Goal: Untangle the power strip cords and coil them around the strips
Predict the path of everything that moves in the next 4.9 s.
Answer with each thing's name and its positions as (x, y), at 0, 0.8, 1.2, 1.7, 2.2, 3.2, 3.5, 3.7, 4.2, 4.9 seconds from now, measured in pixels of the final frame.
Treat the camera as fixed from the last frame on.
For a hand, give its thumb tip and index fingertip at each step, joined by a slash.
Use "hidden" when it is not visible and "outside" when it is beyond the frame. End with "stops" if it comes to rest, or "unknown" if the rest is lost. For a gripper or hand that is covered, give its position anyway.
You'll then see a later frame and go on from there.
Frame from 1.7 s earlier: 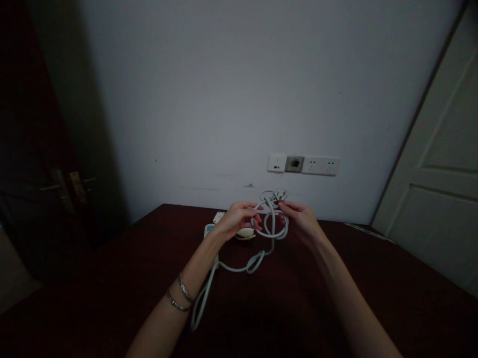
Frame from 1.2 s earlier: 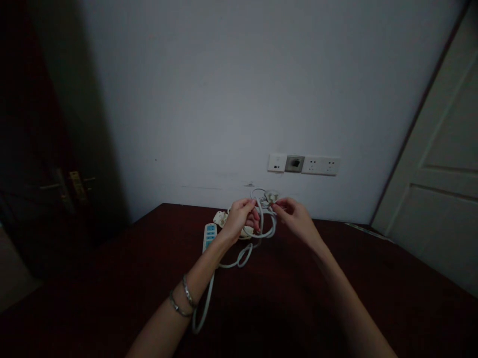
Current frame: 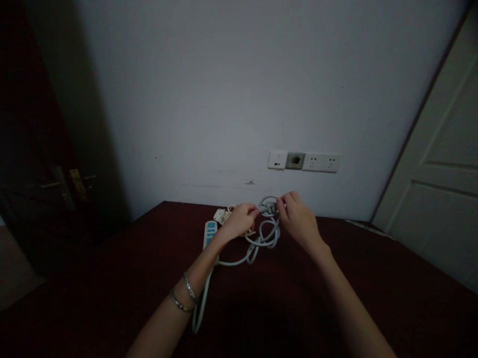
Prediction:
white power strip with blue sockets and grey cord: (210, 237) (212, 242) (210, 242) (212, 248) (211, 243) (211, 244) (212, 241) (211, 239) (211, 237) (212, 242)
left hand: (259, 212)/(258, 219) (245, 192)/(247, 191) (260, 200)/(261, 195) (239, 245)/(243, 237) (290, 257)/(287, 246) (257, 220)/(258, 229) (257, 212)/(260, 220) (262, 215)/(263, 221) (265, 219)/(269, 219) (262, 214)/(261, 222)
right hand: (278, 201)/(280, 206) (269, 211)/(265, 214) (263, 214)/(261, 214) (289, 197)/(289, 196) (286, 197)/(289, 191) (311, 197)/(303, 195) (291, 206)/(291, 212) (285, 216)/(290, 225) (283, 226)/(273, 226) (273, 224)/(273, 213)

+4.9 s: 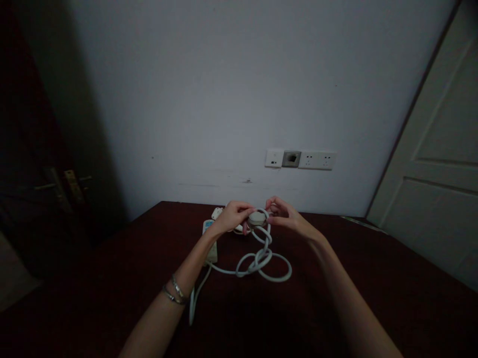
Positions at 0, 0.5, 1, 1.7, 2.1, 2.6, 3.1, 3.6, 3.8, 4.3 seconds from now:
left hand: (258, 211)/(257, 219) (260, 209)/(260, 217) (259, 211)/(258, 219) (258, 215)/(263, 220) (261, 219)/(262, 226) (261, 215)/(262, 208) (264, 217)/(266, 199) (261, 213)/(268, 206) (260, 213)/(265, 205) (251, 210)/(254, 206)
right hand: (268, 220)/(268, 210) (271, 219)/(268, 201) (263, 217)/(253, 210) (264, 213)/(260, 211) (266, 211)/(263, 210) (271, 207)/(268, 204) (267, 204)/(265, 201) (268, 204)/(267, 201) (269, 201)/(268, 197) (312, 182)/(314, 178)

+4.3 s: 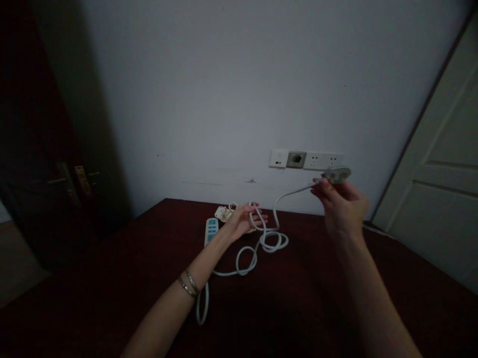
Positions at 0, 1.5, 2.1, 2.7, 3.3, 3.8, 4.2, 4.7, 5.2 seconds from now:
left hand: (254, 210)/(258, 206) (279, 287)/(306, 280) (268, 217)/(283, 211) (254, 205)/(265, 201) (290, 237)/(288, 242) (264, 208)/(266, 216) (264, 205)/(265, 215) (268, 206)/(272, 211) (263, 203)/(268, 205)
right hand: (318, 183)/(320, 179) (347, 179)/(350, 180) (331, 182)/(336, 182) (276, 203)/(273, 197) (305, 184)/(307, 178) (351, 182)/(356, 178) (286, 214)/(282, 214) (282, 221)/(280, 224) (276, 213)/(276, 214)

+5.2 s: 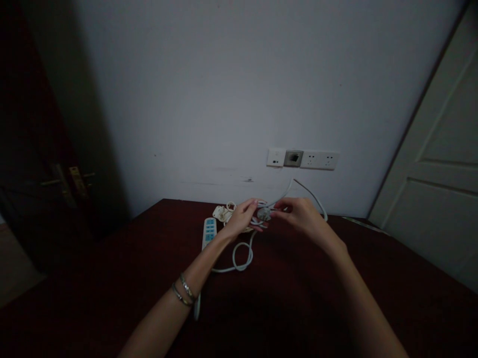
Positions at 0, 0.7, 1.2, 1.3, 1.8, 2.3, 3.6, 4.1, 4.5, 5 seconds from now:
left hand: (260, 202)/(266, 204) (256, 200)/(267, 200) (254, 197)/(271, 204) (255, 198)/(271, 205) (256, 207)/(261, 208) (260, 212)/(256, 215) (254, 202)/(251, 212) (255, 199)/(258, 211) (247, 214)/(256, 204) (259, 220)/(260, 206)
right hand: (273, 212)/(273, 212) (270, 211)/(270, 212) (267, 212)/(271, 214) (267, 214)/(270, 216) (266, 216)/(265, 212) (264, 219)/(266, 217) (266, 211)/(261, 208) (270, 215)/(268, 214) (263, 214)/(266, 210) (260, 210)/(264, 208)

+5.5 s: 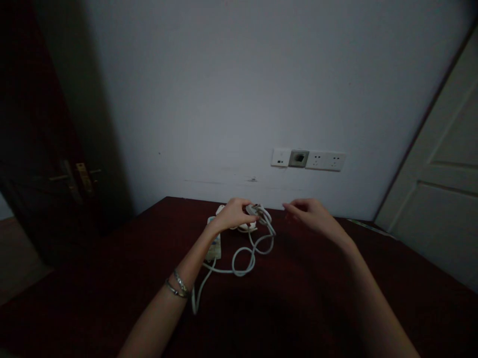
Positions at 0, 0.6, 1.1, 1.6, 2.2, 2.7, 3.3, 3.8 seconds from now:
left hand: (257, 218)/(258, 215) (257, 217)/(258, 210) (241, 187)/(234, 179) (252, 187)/(245, 188) (272, 206)/(266, 194) (295, 276)/(309, 260) (273, 258)/(278, 238) (268, 249)/(271, 231)
right hand: (280, 209)/(285, 220) (275, 214)/(276, 216) (274, 222)/(273, 224) (272, 230)/(262, 216) (276, 192)/(273, 199) (329, 176)/(318, 183) (356, 181)/(352, 183) (387, 188)/(386, 185)

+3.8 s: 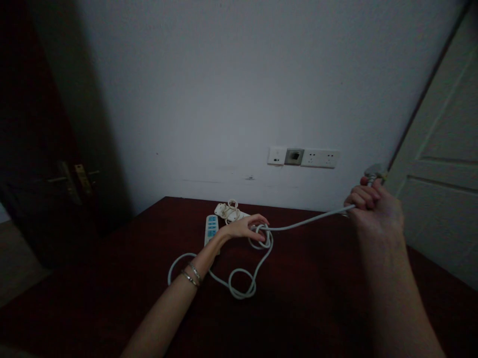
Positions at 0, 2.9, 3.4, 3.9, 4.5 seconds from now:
white power strip with blue sockets and grey cord: (211, 233) (211, 239) (205, 245) (208, 238) (211, 238)
left hand: (264, 243)/(268, 226) (240, 298)/(254, 269) (235, 289)/(233, 276) (236, 247)/(237, 250) (238, 238)/(240, 238)

